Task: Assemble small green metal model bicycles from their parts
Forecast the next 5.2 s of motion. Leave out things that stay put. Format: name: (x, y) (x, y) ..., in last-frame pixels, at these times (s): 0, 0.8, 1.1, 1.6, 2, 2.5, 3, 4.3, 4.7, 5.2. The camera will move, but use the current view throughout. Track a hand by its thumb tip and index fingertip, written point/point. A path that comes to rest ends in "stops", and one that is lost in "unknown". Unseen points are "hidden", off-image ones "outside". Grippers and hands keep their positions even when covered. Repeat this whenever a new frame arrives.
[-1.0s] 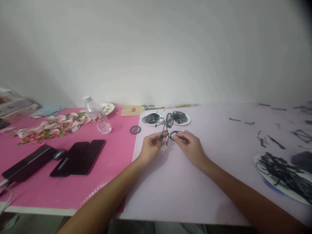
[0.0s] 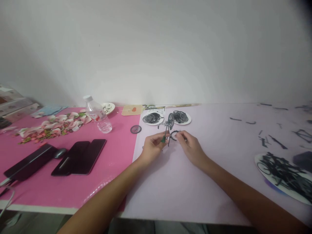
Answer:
green metal model bicycle: (168, 130) (167, 130) (172, 133) (173, 132) (172, 135) (169, 136) (165, 134) (144, 133) stops
small black-handled screwdriver: (183, 137) (182, 134) (195, 128) (197, 129) (193, 130) (190, 129) (183, 126) (162, 135) (160, 139) (160, 139)
left hand: (171, 140)/(170, 135) (167, 136)/(166, 133) (170, 138)/(169, 137) (139, 139)/(137, 134) (102, 149)/(96, 154) (119, 146)/(115, 144) (161, 145)/(166, 140) (149, 138)/(150, 137) (151, 143)/(150, 135) (153, 146)/(151, 137)
right hand: (177, 134)/(176, 139) (181, 131)/(181, 137) (180, 130)/(189, 133) (182, 130)/(192, 133) (178, 132)/(187, 134) (176, 133)/(187, 134) (169, 129)/(179, 131) (159, 134)/(161, 138) (156, 137)/(160, 143) (156, 137)/(160, 143)

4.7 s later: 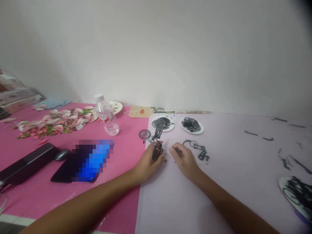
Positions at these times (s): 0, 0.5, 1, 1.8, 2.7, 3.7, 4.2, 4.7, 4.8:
small black-handled screwdriver: (174, 150) (174, 150) (171, 151) (176, 151) (174, 151) (171, 157) (172, 157) (174, 155) (175, 155)
left hand: (165, 154)/(162, 143) (167, 157)/(163, 146) (169, 164)/(164, 151) (169, 162)/(165, 148) (166, 153)/(164, 147) (165, 150)/(162, 145) (163, 149)/(162, 146) (158, 146)/(162, 147) (158, 147)/(161, 149)
right hand: (170, 148)/(173, 155) (170, 147)/(173, 154) (173, 145)/(175, 156) (170, 147)/(175, 156) (169, 147)/(174, 156) (163, 157)/(171, 156) (163, 157)/(168, 158) (167, 153)/(170, 153) (167, 153)/(170, 153)

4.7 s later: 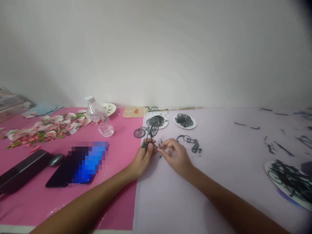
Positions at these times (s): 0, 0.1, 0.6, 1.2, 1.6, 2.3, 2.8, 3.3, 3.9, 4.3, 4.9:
left hand: (151, 143)/(156, 144) (151, 144)/(155, 145) (138, 142)/(153, 150) (151, 143)/(152, 138) (159, 146)/(159, 140) (157, 147)/(154, 139) (157, 148)/(156, 144) (156, 148)/(155, 144) (157, 148)/(157, 144) (158, 149)/(158, 144) (155, 147)/(155, 145)

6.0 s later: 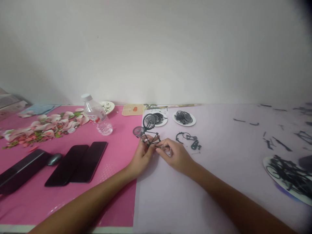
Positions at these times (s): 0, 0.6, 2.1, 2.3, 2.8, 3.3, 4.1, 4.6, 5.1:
small black-handled screwdriver: (166, 149) (165, 147) (162, 148) (162, 148) (162, 149) (163, 149) (163, 149) (165, 147) (172, 140)
right hand: (158, 150)/(158, 148) (160, 146)/(161, 146) (161, 149)/(160, 149) (161, 148)/(161, 151) (160, 149)/(161, 150) (161, 147)/(164, 152) (161, 149)/(163, 152) (165, 144)/(168, 151) (169, 138)/(171, 139)

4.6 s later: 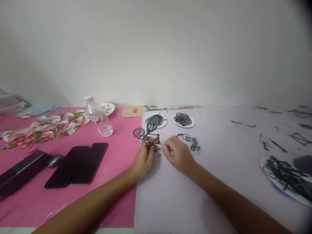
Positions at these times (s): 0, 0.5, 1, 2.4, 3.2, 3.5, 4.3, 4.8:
green metal model bicycle: (151, 135) (148, 132) (148, 133) (143, 129) stops
small black-handled screwdriver: (165, 148) (172, 142) (171, 144) hidden hidden hidden hidden hidden
left hand: (155, 145)/(157, 140) (151, 142)/(152, 139) (151, 142)/(152, 140) (148, 138)/(147, 136) (148, 139)/(147, 137) (149, 140)/(146, 137) stops
right hand: (165, 145)/(168, 152) (169, 139)/(170, 141) (167, 141)/(168, 140) (162, 147)/(162, 147) (159, 153)/(160, 155) (159, 154)/(160, 155) (162, 151)/(158, 151) (160, 151)/(157, 153)

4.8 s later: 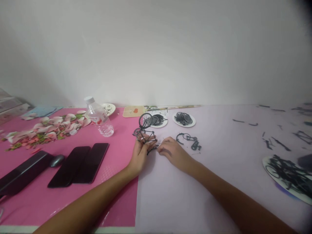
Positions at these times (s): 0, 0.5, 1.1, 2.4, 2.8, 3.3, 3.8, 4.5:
right hand: (161, 151)/(158, 153) (161, 152)/(158, 153) (170, 139)/(167, 139) (188, 131)/(187, 134) (191, 134)/(185, 129) (194, 139)/(185, 132) (193, 137)/(185, 134) (190, 134)/(189, 137)

